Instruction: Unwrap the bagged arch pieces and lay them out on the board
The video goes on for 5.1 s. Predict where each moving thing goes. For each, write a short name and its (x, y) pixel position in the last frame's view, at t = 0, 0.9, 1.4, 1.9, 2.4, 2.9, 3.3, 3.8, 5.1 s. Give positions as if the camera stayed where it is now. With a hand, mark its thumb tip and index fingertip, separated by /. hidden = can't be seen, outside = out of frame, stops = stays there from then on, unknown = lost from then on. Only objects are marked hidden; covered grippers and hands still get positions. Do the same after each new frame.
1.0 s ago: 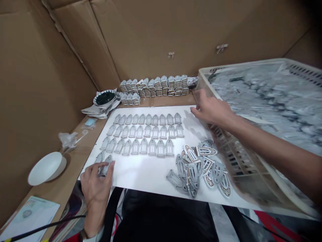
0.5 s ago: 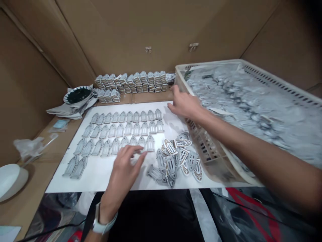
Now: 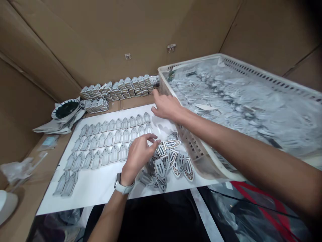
grey arch piece: (155, 143) (103, 193) (99, 190) (78, 191) (79, 185) stops
grey arch piece: hidden hidden hidden hidden hidden (158, 143) (124, 153) (87, 192) (90, 182)
left hand: (160, 141)/(157, 140) (103, 188)/(107, 182) (90, 205)/(95, 194) (81, 195)/(77, 188) (152, 155)/(151, 151) (160, 143)/(161, 140) (125, 155)/(120, 150) (90, 187)/(89, 183) (146, 152)/(160, 148)

